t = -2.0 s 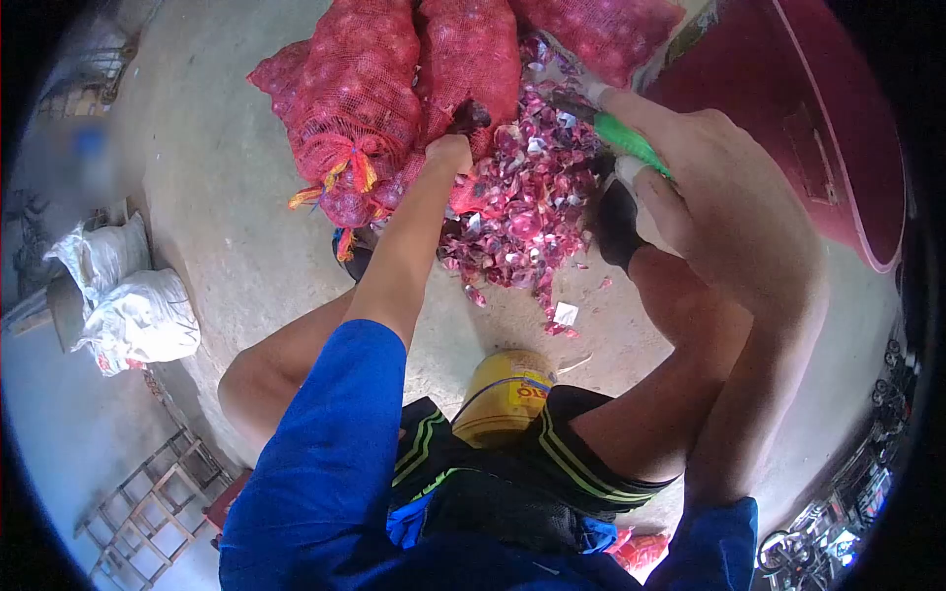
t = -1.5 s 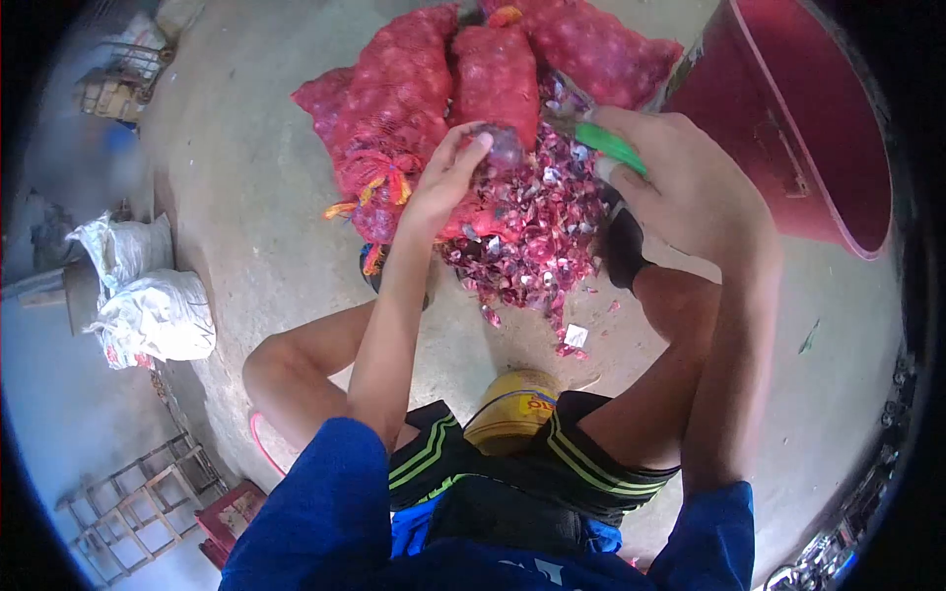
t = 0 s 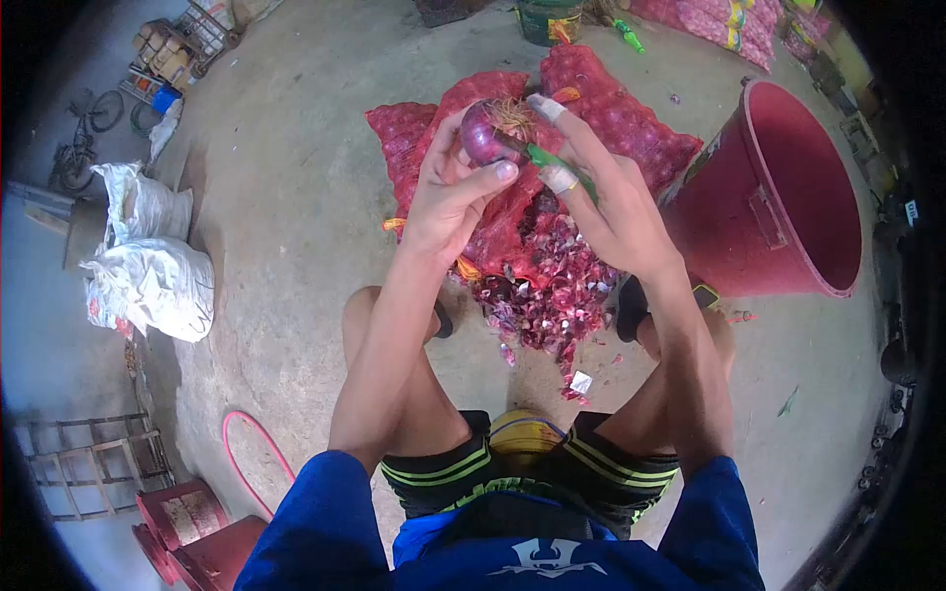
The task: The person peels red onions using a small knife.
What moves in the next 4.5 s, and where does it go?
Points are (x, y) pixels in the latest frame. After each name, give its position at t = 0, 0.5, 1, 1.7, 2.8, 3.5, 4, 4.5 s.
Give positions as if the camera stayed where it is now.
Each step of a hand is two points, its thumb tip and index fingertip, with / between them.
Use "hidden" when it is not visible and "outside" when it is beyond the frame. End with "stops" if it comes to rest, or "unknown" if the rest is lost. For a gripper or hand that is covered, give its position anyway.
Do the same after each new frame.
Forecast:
red onion: (495, 131) (485, 133) (482, 132) (488, 143) (475, 161) (488, 161) (484, 134) (463, 121)
small green-handled knife: (544, 158) (540, 157) (531, 162) (540, 159) (527, 160) (537, 158) (569, 115) (564, 140)
left hand: (508, 170)/(481, 112) (513, 177)/(471, 101) (507, 175)/(466, 105) (503, 179)/(475, 116) (467, 179)/(462, 138) (483, 176)/(485, 131) (496, 157)/(475, 103) (465, 140)/(447, 92)
right hand: (554, 179)/(548, 101) (540, 177)/(537, 103) (534, 182)/(537, 107) (539, 176)/(543, 109) (531, 178)/(527, 107) (545, 174)/(527, 114) (572, 130)/(555, 99) (572, 154)/(565, 141)

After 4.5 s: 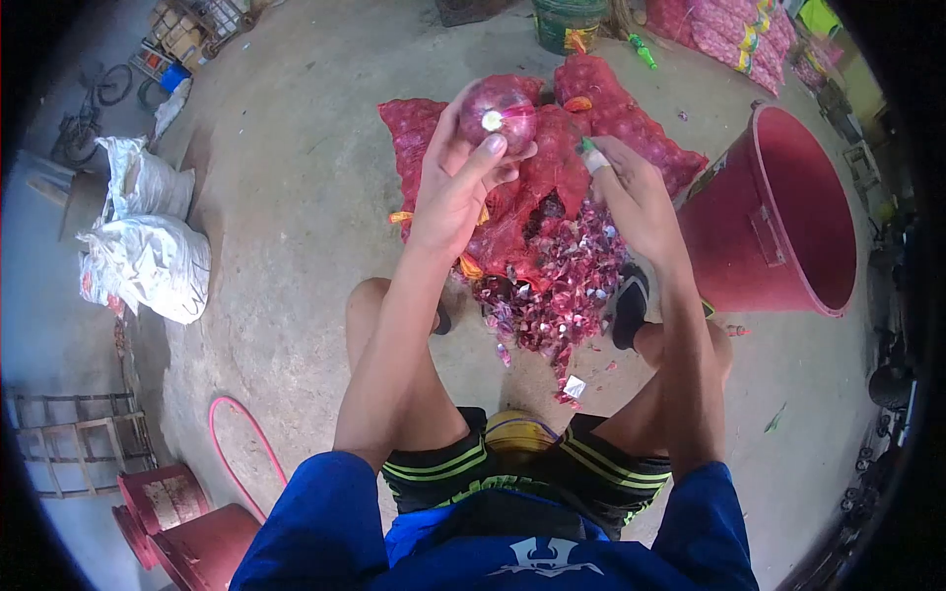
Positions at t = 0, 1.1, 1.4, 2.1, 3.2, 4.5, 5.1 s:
red onion: (497, 118) (511, 146) (488, 134) (510, 145) (509, 132) (492, 158) (494, 156)
small green-handled knife: (587, 146) (562, 179) (588, 185) (558, 170) hidden (544, 181) (555, 169)
left hand: (500, 136)/(482, 89) (541, 186)/(512, 109) (509, 170)/(481, 103) (544, 173)/(501, 115) (518, 162)/(506, 100) (522, 181)/(488, 126) (529, 178)/(487, 128)
right hand: (594, 160)/(586, 147) (576, 194)/(560, 178) (600, 195)/(585, 184) (558, 183)/(550, 129) (589, 134)/(582, 99) (542, 196)/(526, 141) (556, 181)/(547, 124)

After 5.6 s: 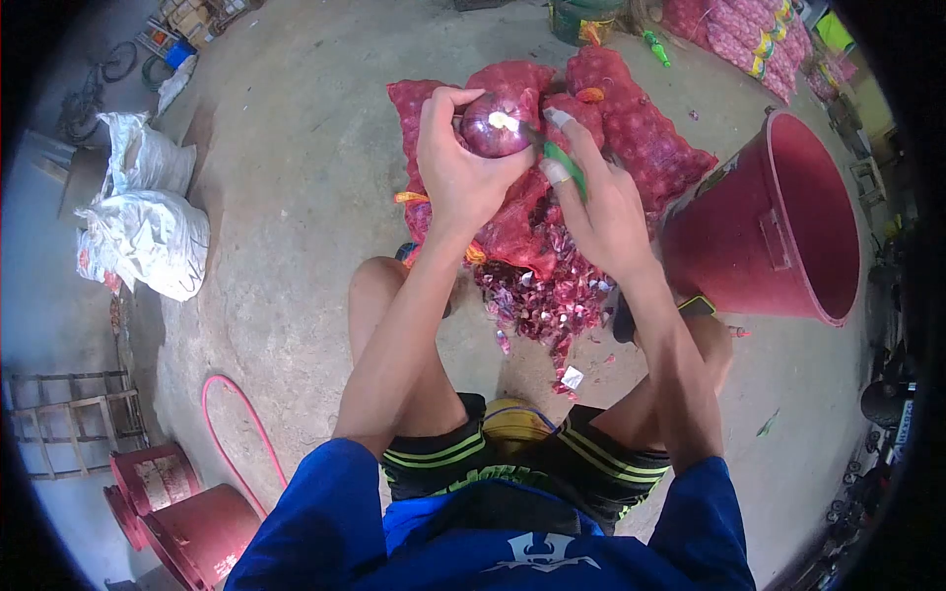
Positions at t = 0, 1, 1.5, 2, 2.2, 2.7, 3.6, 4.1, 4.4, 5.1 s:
red onion: (495, 126) (553, 135) (551, 150) (547, 152) (545, 151) (556, 147) (533, 139) (536, 138) (547, 145) (536, 142)
small green-handled knife: (556, 154) (618, 190) (607, 186) (593, 180) (611, 180) (603, 178) (589, 174) (581, 161) (583, 147) (588, 163)
left hand: (533, 147)/(485, 102) (578, 177)/(551, 100) (582, 181)/(552, 114) (573, 184)/(548, 118) (572, 182)/(541, 120) (575, 183)/(552, 107) (562, 168)/(532, 104) (566, 169)/(534, 108) (574, 181)/(550, 112) (564, 176)/(534, 107)
right hand: (553, 169)/(558, 111) (607, 146)/(595, 117) (625, 166)/(622, 112) (593, 195)/(580, 134) (599, 179)/(578, 136) (618, 157)/(613, 121) (582, 186)/(584, 131) (589, 168)/(579, 126) (588, 158)/(581, 112) (583, 174)/(572, 121)

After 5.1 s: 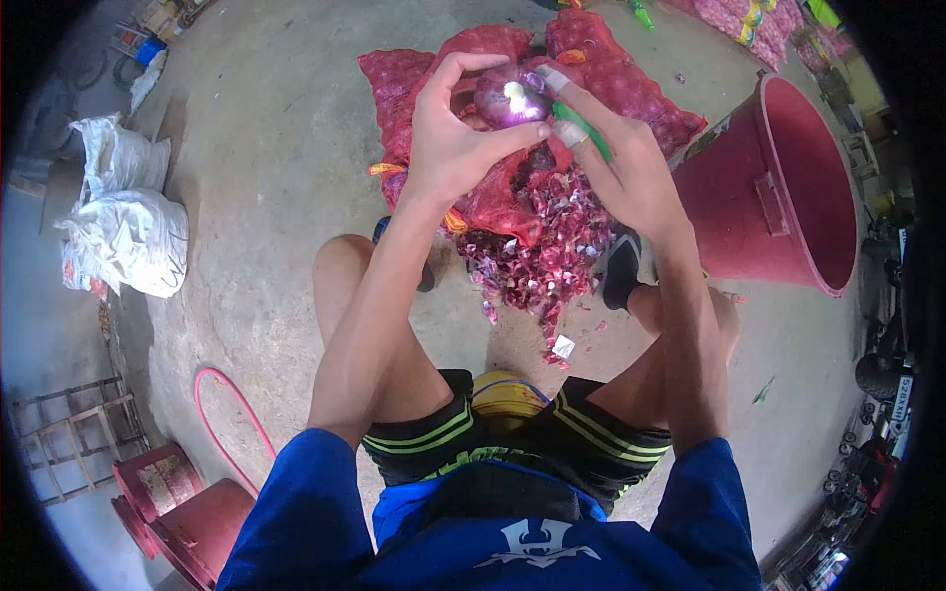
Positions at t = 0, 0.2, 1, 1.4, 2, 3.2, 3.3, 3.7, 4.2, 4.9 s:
small green-handled knife: (571, 118) (571, 117) (572, 110) (580, 117) (593, 129) hidden hidden (564, 127) (565, 115) (567, 100)
left hand: (544, 134)/(508, 61) (544, 127)/(508, 56) (518, 95)/(524, 72) (513, 79)/(528, 74) (556, 140)/(534, 68) (550, 143)/(517, 78) (556, 147)/(525, 78) (534, 129)/(500, 68) (544, 128)/(513, 68) (544, 121)/(504, 67)
right hand: (565, 130)/(551, 73) (592, 99)/(576, 65) (577, 131)/(558, 67) (582, 106)/(564, 59) (600, 132)/(581, 70) (573, 112)/(560, 72) (593, 106)/(580, 77) (560, 138)/(542, 79) (591, 92)/(580, 64) (566, 121)/(554, 68)

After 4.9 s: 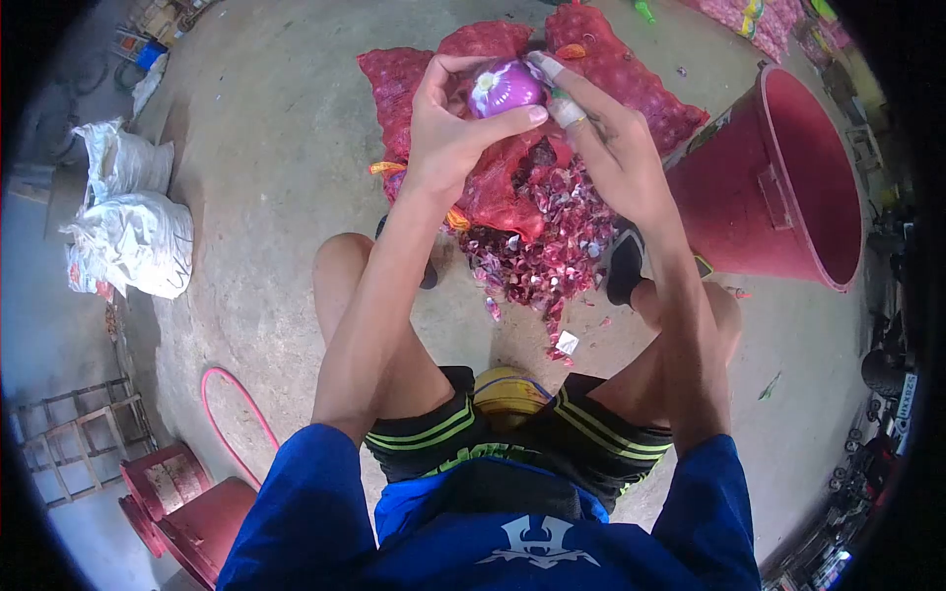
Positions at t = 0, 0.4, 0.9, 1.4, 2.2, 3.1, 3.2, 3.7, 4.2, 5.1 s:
red onion: (506, 92) (509, 87) (521, 99) (496, 79) (503, 82) (521, 96) (524, 97) (510, 93) (504, 85) (501, 90)
small green-handled knife: (559, 95) (568, 92) (577, 90) (584, 89) (568, 101) (583, 109) (578, 98) (570, 111) (562, 113) (549, 116)
left hand: (536, 117)/(495, 63) (497, 84)/(508, 66) (523, 90)/(524, 75) (482, 80)/(487, 56) (518, 86)/(502, 56) (536, 111)/(513, 66) (535, 109)/(514, 68) (522, 110)/(502, 66) (519, 108)/(504, 52) (536, 118)/(491, 70)
right hand: (558, 115)/(544, 62) (579, 92)/(568, 60) (587, 90)/(585, 60) (595, 97)/(586, 77) (558, 106)/(553, 58) (577, 123)/(556, 65) (577, 116)/(558, 63) (570, 127)/(550, 66) (592, 91)/(577, 61) (549, 131)/(533, 76)

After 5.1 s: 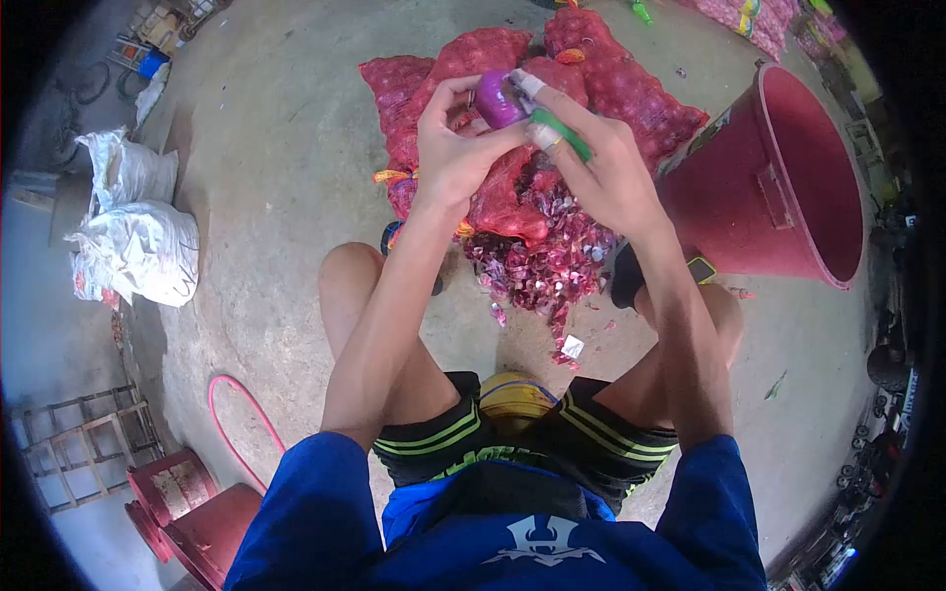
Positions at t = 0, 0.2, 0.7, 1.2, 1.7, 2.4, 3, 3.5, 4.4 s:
red onion: (501, 99) (504, 100) (497, 90) (497, 114) (493, 118) (569, 149) (611, 119) (581, 94) (841, 177)
small green-handled knife: (548, 124) (557, 116) (584, 161) (570, 129) (539, 134) (614, 142) (668, 152) (640, 180) (626, 157)
left hand: (535, 127)/(490, 80) (542, 129)/(495, 84) (534, 118)/(488, 66) (531, 137)/(488, 80) (523, 138)/(476, 92) (589, 185)/(574, 106) (629, 170)/(614, 78) (601, 146)/(577, 48) unknown
right hand: (549, 140)/(532, 85) (553, 127)/(535, 76) (573, 166)/(579, 139) (566, 137)/(558, 84) (538, 145)/(538, 96) (565, 169)/(574, 147) (674, 116)/(643, 92) (649, 134)/(606, 130) (635, 176)/(639, 132)

